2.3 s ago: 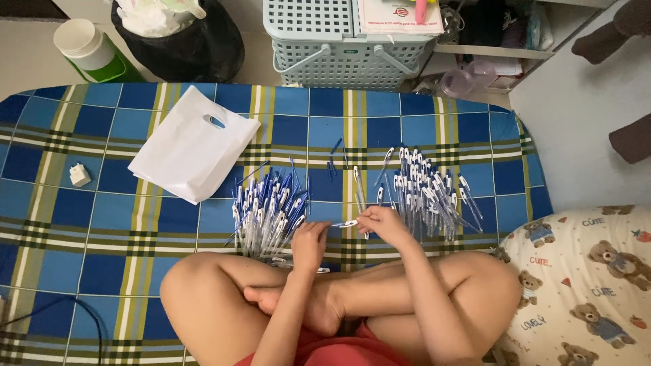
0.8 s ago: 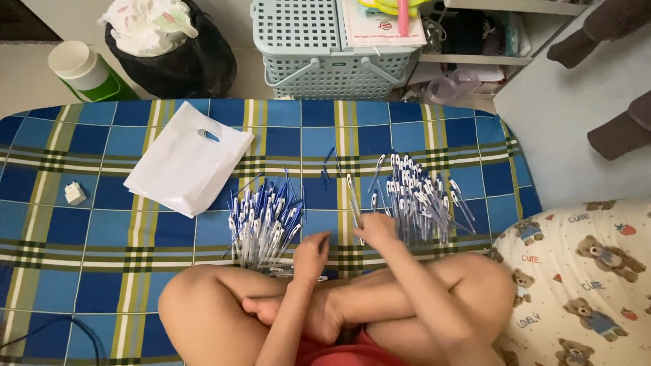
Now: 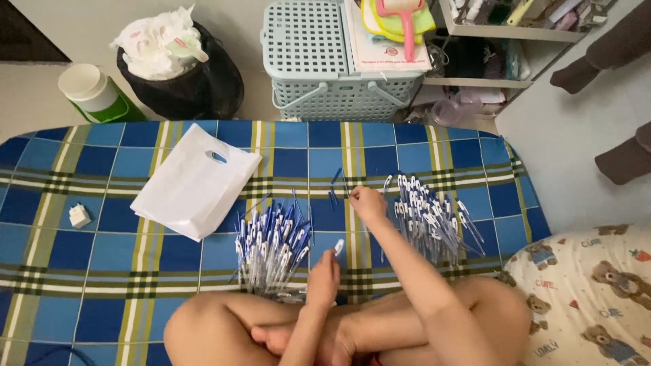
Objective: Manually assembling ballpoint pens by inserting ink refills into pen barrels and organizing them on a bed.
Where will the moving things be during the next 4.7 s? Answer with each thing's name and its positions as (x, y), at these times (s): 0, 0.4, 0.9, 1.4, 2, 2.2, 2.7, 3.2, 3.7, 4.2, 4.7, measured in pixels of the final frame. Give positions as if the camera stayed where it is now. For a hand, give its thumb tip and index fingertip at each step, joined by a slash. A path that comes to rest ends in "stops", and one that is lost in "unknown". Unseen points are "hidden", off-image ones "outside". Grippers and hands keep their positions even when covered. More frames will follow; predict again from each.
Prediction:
clear pen barrel with white clip: (335, 254) (339, 250) (342, 248) (323, 240) (328, 247) (331, 249) (331, 249) (339, 251) (341, 253) (341, 252) (335, 246)
thin blue ink refill: (347, 187) (358, 177) (369, 167) (339, 229) (349, 241) (351, 241) (352, 238) (358, 234) (361, 233) (359, 233) hidden
left hand: (334, 261)/(335, 253) (335, 259)/(339, 249) (337, 258)/(342, 247) (332, 243)/(333, 243) (341, 248)/(342, 247) (343, 254)/(343, 251) (343, 255)/(342, 252) (340, 247)/(341, 241) stops
right hand: (351, 196)/(350, 196) (343, 184)/(352, 191) (373, 174)/(377, 174) (345, 235)/(345, 229) (349, 241)/(353, 239) (350, 237)/(350, 237) (346, 242)/(346, 246) (357, 230)/(357, 236) (355, 232)/(355, 239) (353, 235)/(354, 239) (336, 208)/(338, 209)

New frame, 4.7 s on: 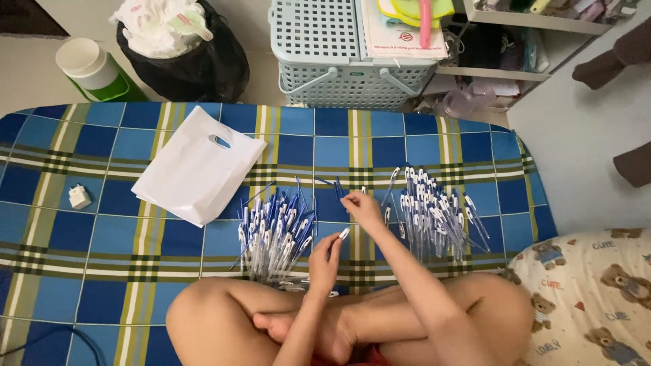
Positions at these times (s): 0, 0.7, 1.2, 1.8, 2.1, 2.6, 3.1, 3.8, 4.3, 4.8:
clear pen barrel with white clip: (340, 238) (338, 236) (340, 241) (344, 245) (344, 243) (459, 210) hidden hidden hidden hidden
clear pen barrel with white clip: (364, 191) (364, 191) (364, 191) (364, 191) (364, 191) (364, 191) (365, 206) (310, 233) stops
blue pen plunger: (341, 193) (354, 216) (353, 225) (355, 234) (350, 234) hidden hidden hidden hidden hidden
thin blue ink refill: hidden hidden hidden hidden hidden hidden hidden (322, 183) (345, 196) (350, 235)
left hand: (340, 239)/(342, 235) (337, 239)/(338, 234) (338, 243)/(340, 238) (342, 245)/(345, 241) (344, 247)/(345, 239) (318, 269)/(313, 265) (330, 252)/(328, 249) (315, 234)/(322, 233) (315, 232)/(312, 230) (318, 230)/(314, 221)
right hand: (341, 199)/(343, 199) (355, 218)/(355, 214) (351, 226)/(352, 228) (354, 230)/(356, 236) (344, 239)/(348, 234) (447, 205)/(453, 204) (358, 219)/(369, 227) (329, 191)/(333, 187) (334, 209)/(338, 206) (341, 241)/(347, 230)

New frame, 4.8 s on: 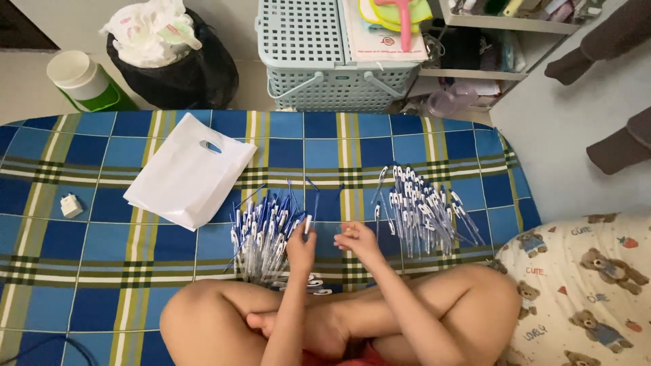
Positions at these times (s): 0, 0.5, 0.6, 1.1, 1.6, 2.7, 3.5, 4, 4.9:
clear pen barrel with white clip: (307, 228) (303, 230) (307, 231) (329, 239) (334, 242) (327, 230) (337, 241) stops
thin blue ink refill: (343, 232) (335, 229) (331, 220) (345, 227) (353, 224) hidden hidden hidden hidden
blue pen plunger: (341, 193) (341, 193) (341, 193) (341, 193) (341, 193) (339, 194) (367, 232) (368, 236) (364, 232)
left hand: (311, 228)/(308, 220) (318, 226)/(321, 224) (322, 230)/(323, 229) (344, 240)/(340, 233) (341, 242)/(337, 230) (330, 234)/(327, 230) (337, 243)/(335, 239) stops
right hand: (335, 238)/(340, 227) (343, 233)/(343, 228) (340, 226)/(344, 222) (344, 223)/(344, 227) (365, 208)/(364, 211) (343, 205)/(340, 202) (354, 233)/(351, 225) (351, 230)/(350, 234) (353, 221)/(360, 242)

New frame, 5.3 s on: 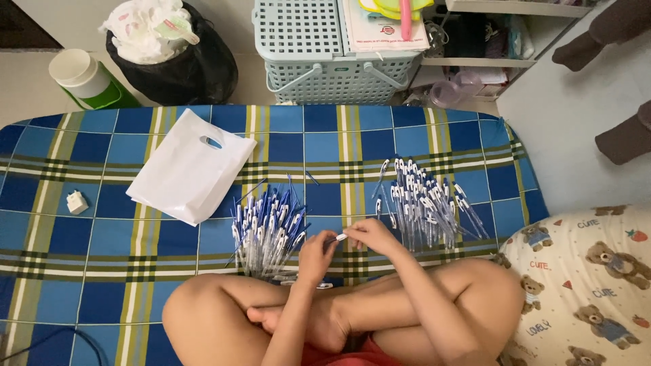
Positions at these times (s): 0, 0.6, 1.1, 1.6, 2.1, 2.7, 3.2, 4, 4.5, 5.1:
clear pen barrel with white clip: (337, 239) (402, 181) (442, 190) hidden hidden hidden hidden hidden hidden hidden
clear pen barrel with white clip: hidden hidden hidden hidden hidden hidden hidden hidden (304, 246) (321, 240)
thin blue ink refill: hidden hidden hidden (304, 185) (290, 188) (346, 221) (347, 223) (342, 227) (348, 224) (342, 224)
blue pen plunger: hidden hidden hidden hidden hidden (301, 213) hidden hidden (313, 230) (313, 230)
left hand: (337, 241)/(336, 237) (330, 241)/(330, 230) (303, 238)/(302, 229) (308, 237)/(307, 231) (311, 231)/(307, 230) (307, 223)/(306, 222) (321, 228)/(320, 231) (336, 238)/(333, 222) (306, 248)/(303, 244) (322, 245)/(320, 241)
right hand: (345, 231)/(347, 239) (411, 175)/(413, 173) (428, 186)/(441, 183) (304, 199)/(304, 199) (294, 197)/(298, 200) (347, 218)/(347, 216) (347, 220)/(349, 221) (339, 226)/(340, 228) (343, 222)/(348, 224) (340, 224)/(341, 221)

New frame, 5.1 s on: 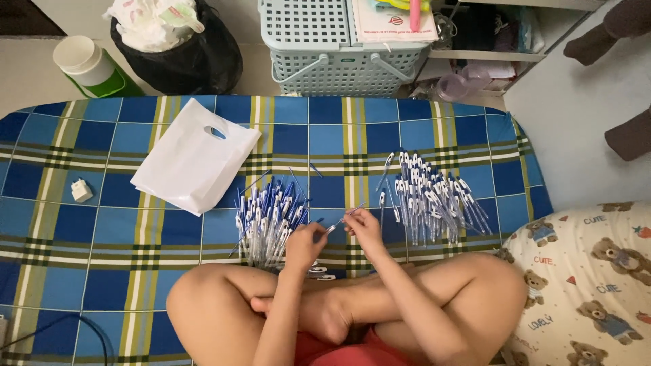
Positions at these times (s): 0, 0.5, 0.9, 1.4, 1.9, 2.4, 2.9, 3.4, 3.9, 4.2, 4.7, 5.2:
clear pen barrel with white clip: (327, 232) (327, 228) (314, 218) (307, 213) (321, 217) (325, 219) (320, 218) (318, 231) (322, 228) (320, 229) (312, 230) (309, 229)
thin blue ink refill: (347, 217) (338, 215) hidden hidden hidden (343, 202) (341, 205) (339, 208) (337, 210) (354, 202) stops
blue pen plunger: (318, 221) (318, 221) (318, 221) (338, 214) (343, 212) (350, 211) (357, 209) (346, 206) (360, 198) (381, 196) (374, 201) (381, 200)
left hand: (327, 236)/(325, 232) (327, 232)/(329, 226) (315, 222)/(314, 216) (305, 216)/(306, 208) (318, 220)/(320, 213) (321, 221)/(325, 215) (319, 218)/(326, 213) (322, 222)/(326, 217) (325, 227)/(324, 220) (323, 225)/(324, 221) (312, 218)/(322, 215) (307, 216)/(319, 213)
right hand: (345, 216)/(346, 213) (331, 222)/(334, 210) (341, 205)/(338, 195) (335, 216)/(332, 210) (333, 230)/(329, 228) (338, 228)/(333, 226) (362, 218)/(358, 211) (327, 207)/(330, 212) (341, 199)/(345, 205) (363, 193)/(368, 200) (360, 193)/(361, 194) (371, 190)/(367, 193)

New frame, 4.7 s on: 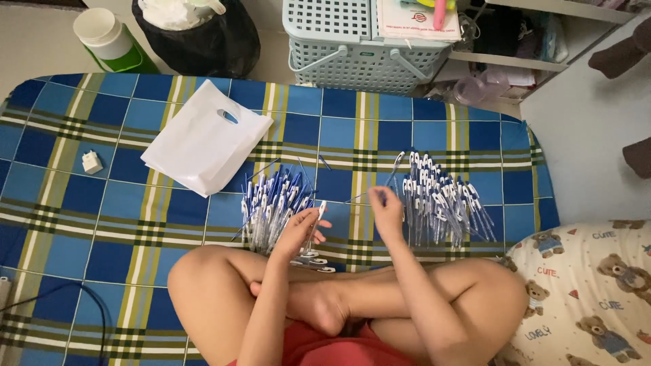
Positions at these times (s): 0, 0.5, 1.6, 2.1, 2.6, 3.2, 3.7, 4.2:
clear pen barrel with white clip: (316, 223) (313, 221) (327, 221) (326, 219) (327, 221) (323, 216) (330, 224) (332, 224)
thin blue ink refill: (358, 196) (358, 197) (345, 208) hidden hidden hidden hidden hidden
blue pen plunger: (382, 198) (390, 199) (375, 202) (360, 211) (344, 213) (334, 210) (347, 216) (346, 217)
left hand: (318, 210)/(328, 208) (313, 208)/(324, 207) (330, 223)/(332, 214) (329, 221)/(332, 213) (331, 225)/(333, 214) (327, 220)/(329, 210) (335, 229)/(336, 217) (335, 227)/(338, 220)
right hand: (368, 190)/(368, 191) (379, 188)/(375, 191) (353, 198)/(354, 197) (362, 203)/(350, 205) (349, 206)/(344, 212) (336, 220)/(336, 231) (354, 205)/(350, 201) (350, 211)/(347, 204)

